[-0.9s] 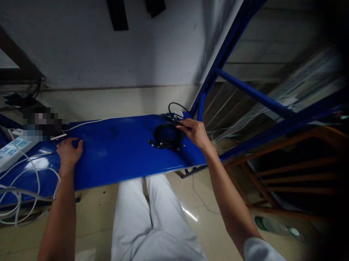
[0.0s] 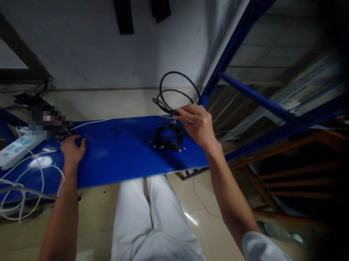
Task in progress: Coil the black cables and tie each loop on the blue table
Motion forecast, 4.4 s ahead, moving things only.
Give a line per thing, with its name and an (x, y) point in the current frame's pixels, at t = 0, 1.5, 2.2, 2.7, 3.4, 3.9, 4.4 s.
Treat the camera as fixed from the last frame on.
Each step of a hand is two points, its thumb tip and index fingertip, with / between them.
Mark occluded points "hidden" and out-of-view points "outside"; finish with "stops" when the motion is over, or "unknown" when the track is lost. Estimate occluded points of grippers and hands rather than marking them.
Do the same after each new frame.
coiled black cable: (177, 94) (127, 149) (127, 150) (129, 150) (130, 147) stops
left hand: (85, 139)/(80, 136) (115, 166)/(116, 162) (118, 138)/(118, 137) (118, 137)/(118, 138) (117, 127)/(116, 127) (133, 128)/(133, 127) (131, 131)/(133, 131)
right hand: (175, 117)/(172, 112) (149, 153)/(143, 146) (127, 139)/(127, 131) (130, 137)/(130, 136) (130, 134)/(127, 134) (132, 133)/(131, 132) (130, 136)/(132, 131)

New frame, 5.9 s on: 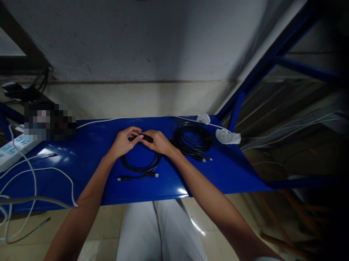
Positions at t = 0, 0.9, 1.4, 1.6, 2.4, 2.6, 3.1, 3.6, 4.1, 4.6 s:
left hand: (144, 136)/(142, 131) (145, 136)/(143, 134) (145, 136)/(143, 133) (144, 136)/(143, 133) (143, 136)/(145, 134) (143, 136)/(145, 136) (144, 137)/(143, 137) stops

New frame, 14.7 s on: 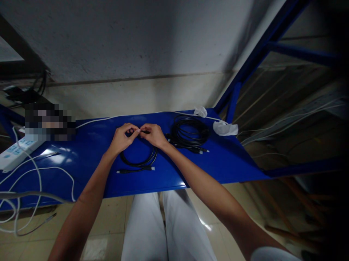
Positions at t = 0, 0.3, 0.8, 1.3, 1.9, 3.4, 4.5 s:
coiled black cable: (138, 150) (138, 150) (138, 150) (138, 151) (138, 151) (125, 162) (91, 161)
left hand: (140, 130)/(139, 132) (139, 130)/(137, 128) (139, 130)/(138, 131) (139, 132)/(140, 132) (137, 132)/(140, 134) (129, 181)/(129, 176) (93, 176)/(89, 167)
right hand: (140, 133)/(139, 133) (140, 132)/(139, 132) (139, 131)/(139, 132) (139, 133)/(139, 133) (141, 136)/(138, 133) (137, 138)/(132, 136) (188, 145)/(188, 141)

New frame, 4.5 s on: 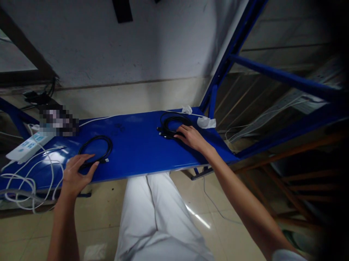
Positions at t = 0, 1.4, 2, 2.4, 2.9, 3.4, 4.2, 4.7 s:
coiled black cable: (176, 125) (139, 142) (141, 142) (143, 141) (145, 143) stops
left hand: (97, 162)/(94, 155) (132, 154)/(132, 152) (129, 149)/(129, 151) (135, 153)/(134, 151) (134, 155)/(132, 150) (133, 153)/(137, 148) (116, 133)/(114, 133) (114, 136)/(116, 135)
right hand: (175, 135)/(176, 133) (145, 149)/(144, 152) (141, 158)/(142, 156) (146, 155)/(145, 155) (158, 151)/(152, 153) (147, 136)/(146, 126) (142, 130)/(140, 131) (142, 131)/(141, 131)

